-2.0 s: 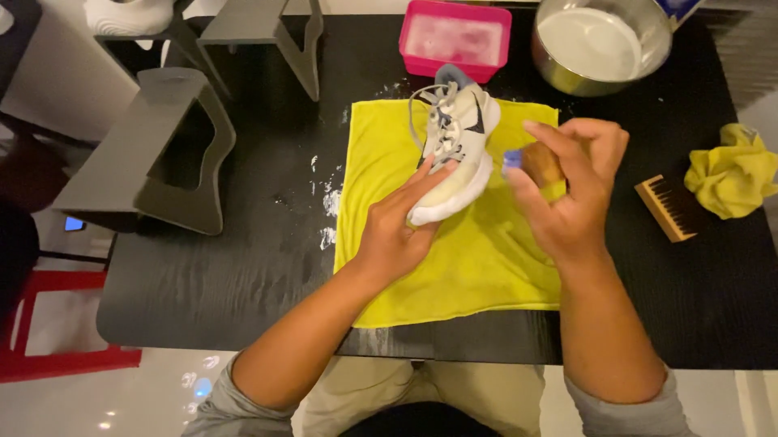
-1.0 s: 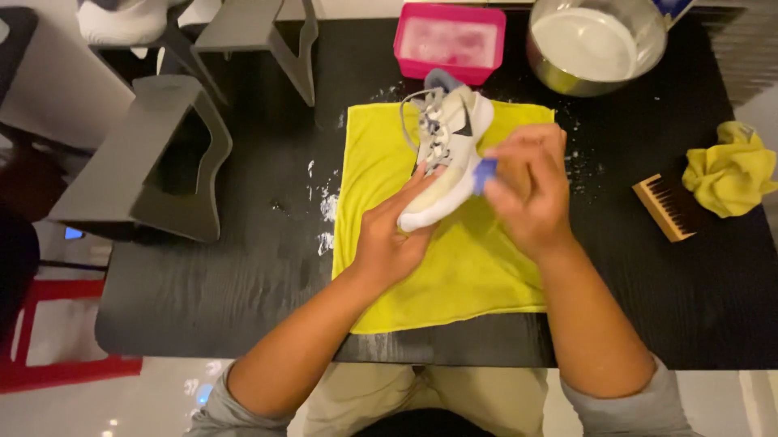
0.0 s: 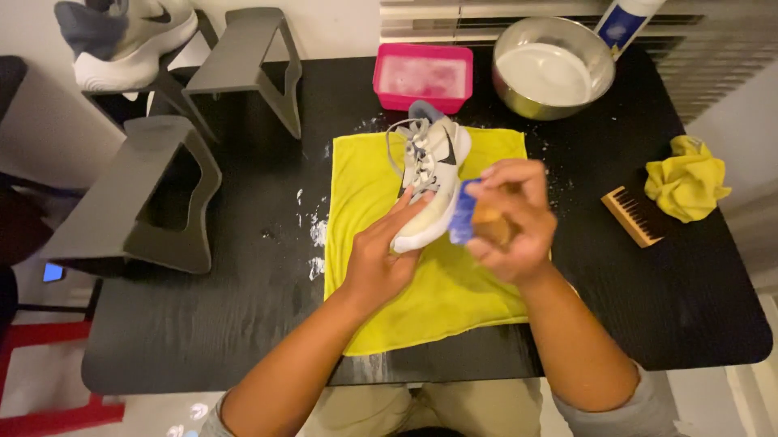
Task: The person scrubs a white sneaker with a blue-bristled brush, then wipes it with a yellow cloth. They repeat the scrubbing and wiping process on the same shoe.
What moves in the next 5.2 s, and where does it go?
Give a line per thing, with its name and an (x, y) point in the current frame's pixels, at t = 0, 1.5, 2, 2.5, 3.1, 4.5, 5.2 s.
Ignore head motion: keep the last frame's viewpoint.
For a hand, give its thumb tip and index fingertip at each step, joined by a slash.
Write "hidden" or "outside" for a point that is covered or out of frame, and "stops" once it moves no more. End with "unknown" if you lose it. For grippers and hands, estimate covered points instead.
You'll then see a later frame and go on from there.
white sneaker: (433, 176) (426, 173) (425, 173) (429, 173) (433, 175) (431, 177) (415, 183)
blue-bristled wooden brush: (478, 215) (469, 230) (499, 195) (447, 260) (496, 197) (625, 138) (609, 158)
crumpled yellow cloth: (687, 181) (687, 181) (687, 181) (687, 181) (687, 181) (687, 181) (672, 171)
left hand: (427, 232)/(428, 203) (419, 225)/(427, 204) (410, 234)/(427, 200) (427, 241)/(434, 204) (425, 230)/(428, 198) (421, 231)/(405, 201) (406, 232)/(388, 224)
right hand: (461, 242)/(468, 192) (434, 265)/(468, 214) (475, 197)/(488, 174) (413, 304)/(414, 283) (478, 194)/(485, 179) (592, 154)/(646, 137) (700, 149)/(721, 132)

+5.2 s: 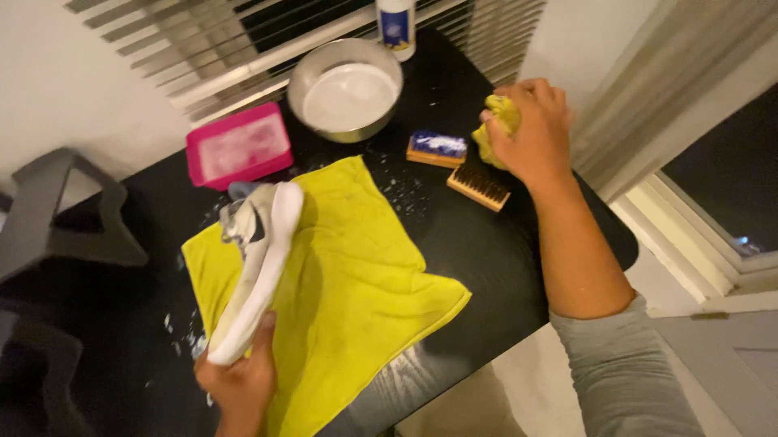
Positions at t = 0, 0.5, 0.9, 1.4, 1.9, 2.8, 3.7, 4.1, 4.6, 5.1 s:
white sneaker: (259, 265) (270, 265) (254, 266) (245, 285) (239, 268) (243, 273) (226, 284) (218, 293) stops
crumpled yellow cloth: (496, 129) (493, 126) (440, 120) (306, 229) (311, 256) (350, 316) (342, 201) (351, 204) (344, 204) (345, 208)
left hand: (270, 317)/(251, 319) (284, 319)/(250, 298) (272, 319)/(239, 293) (268, 322)/(247, 304) (268, 323)/(254, 301) (272, 324)/(241, 290) (259, 328)/(223, 303) (258, 331)/(218, 312) (251, 333)/(213, 313) (252, 331)/(214, 311)
right hand: (486, 116)/(495, 93) (497, 122)/(487, 106) (448, 106)/(447, 87) (282, 256)/(262, 226) (279, 281)/(268, 279) (316, 339)/(300, 336) (320, 261)/(306, 165) (338, 209)/(327, 166) (338, 249)/(307, 210) (312, 232)/(299, 203)

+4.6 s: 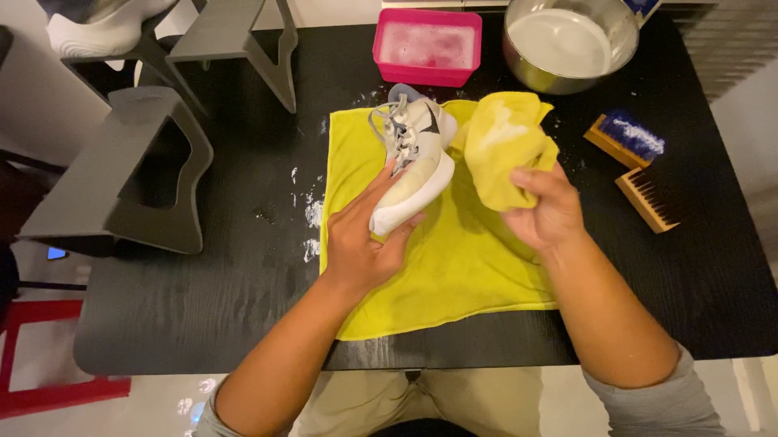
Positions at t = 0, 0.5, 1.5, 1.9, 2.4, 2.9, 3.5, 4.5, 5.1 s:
white sneaker: (416, 158) (415, 158) (420, 161) (431, 164) (437, 169) (429, 163) (431, 165) (415, 153) (433, 166)
crumpled yellow cloth: (508, 148) (514, 151) (524, 139) (519, 149) (527, 160) (507, 151) (510, 144) (439, 251) (586, 207)
left hand: (424, 213)/(406, 175) (423, 212)/(405, 174) (429, 216)/(416, 180) (434, 220)/(433, 193) (421, 228)/(449, 205) (419, 219)/(436, 193) (425, 221)/(441, 197) (435, 222)/(432, 197) (413, 229)/(445, 194)
right hand: (515, 183)/(504, 130) (516, 151)/(513, 117) (517, 142)/(549, 103) (516, 148)/(526, 122) (529, 168)/(535, 132) (487, 191)/(512, 135) (473, 167)/(495, 133) (424, 249)/(430, 245) (581, 212)/(598, 178)

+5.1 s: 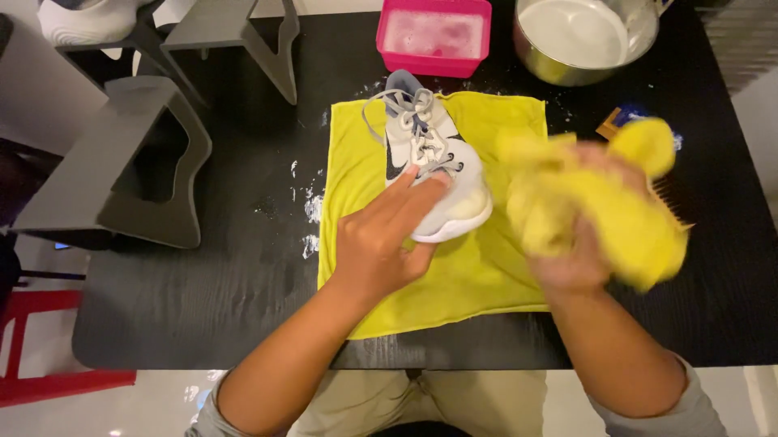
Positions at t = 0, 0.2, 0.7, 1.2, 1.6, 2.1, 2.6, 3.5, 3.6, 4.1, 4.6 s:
white sneaker: (433, 159) (433, 154) (432, 163) (429, 164) (413, 152) (421, 158) (438, 172) (411, 161) (410, 160) (416, 162) (427, 165)
crumpled yellow cloth: (596, 204) (545, 145) (516, 145) (530, 185) (475, 235) (494, 308) (514, 156) (508, 242) (495, 265) (559, 173) (777, 120)
left hand: (412, 225)/(446, 189) (436, 211)/(429, 166) (438, 207)/(446, 173) (437, 210)/(447, 177) (425, 205)/(439, 177) (443, 211)/(436, 162) (437, 213)/(450, 185) (429, 205)/(440, 174) (420, 200)/(435, 176) (419, 203)/(442, 175) (429, 212)/(447, 182)
right hand: (590, 210)/(610, 173) (551, 143)/(538, 112) (518, 138)/(517, 115) (500, 194)/(531, 163) (458, 231)/(457, 221) (467, 267)/(469, 258) (529, 146)/(503, 121) (487, 232)/(484, 201) (491, 229)/(491, 198) (566, 128)/(582, 98) outside

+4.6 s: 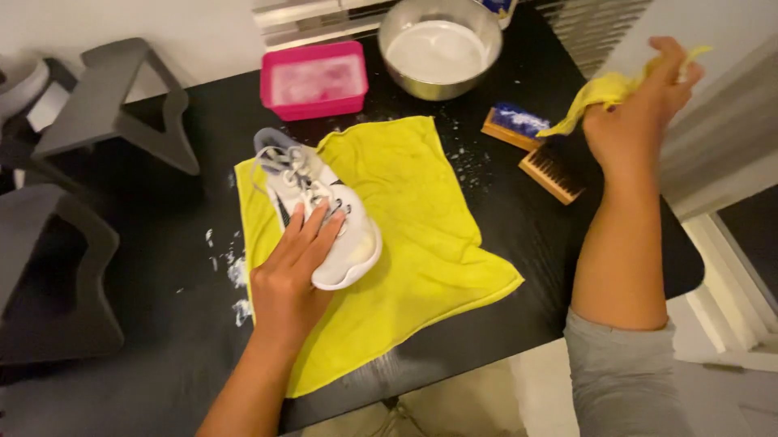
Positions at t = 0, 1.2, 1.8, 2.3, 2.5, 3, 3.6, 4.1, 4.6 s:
white sneaker: (322, 209) (299, 209) (307, 213) (313, 210) stops
blue-bristled wooden brush: (515, 126) (481, 111) (436, 35) (423, 57) (427, 47) (433, 49) (422, 38) (421, 55) (424, 35)
crumpled yellow cloth: (604, 95) (603, 126) stops
left hand: (340, 250)/(342, 221) (317, 243)/(313, 216) (345, 258)/(326, 223) (353, 261)/(329, 220) (354, 260)/(332, 219) (341, 254)/(333, 222) (354, 260)/(335, 221) (343, 254)/(336, 222) (350, 260)/(335, 222)
right hand: (610, 107)/(647, 45) (486, 128)/(500, 95) (434, 59)/(439, 19) (421, 72)/(428, 41) (424, 63)/(432, 37) (434, 66)/(432, 46) (419, 53)/(425, 35) (424, 71)/(427, 44) (426, 54)/(435, 25)

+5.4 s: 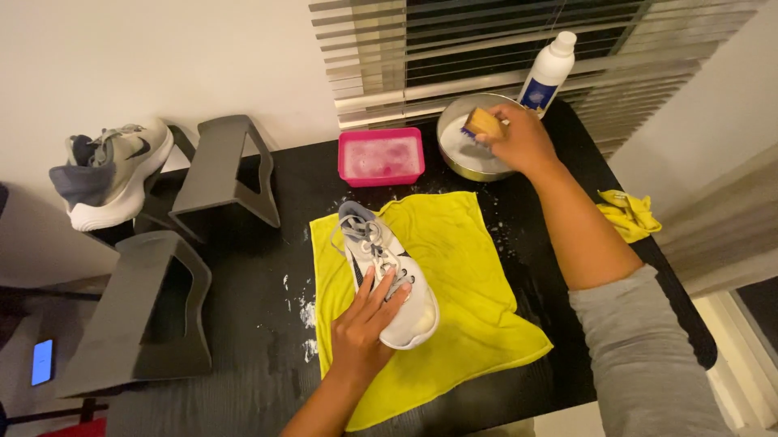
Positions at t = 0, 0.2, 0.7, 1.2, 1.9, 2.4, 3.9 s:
blue-bristled wooden brush: (483, 125) (487, 125) (490, 132) (498, 131) (404, 142) (372, 159) (377, 138)
left hand: (408, 316)/(406, 288) (410, 318)/(405, 286) (410, 315)/(408, 288) (410, 315)/(408, 288) (402, 313)/(396, 288) (397, 314)/(394, 289) (385, 313)/(391, 290)
right hand: (477, 139)/(484, 118) (482, 140)/(489, 117) (483, 149)/(496, 125) (491, 147)/(504, 122) (404, 159)/(398, 130) (378, 170)/(372, 153) (378, 150)/(379, 133)

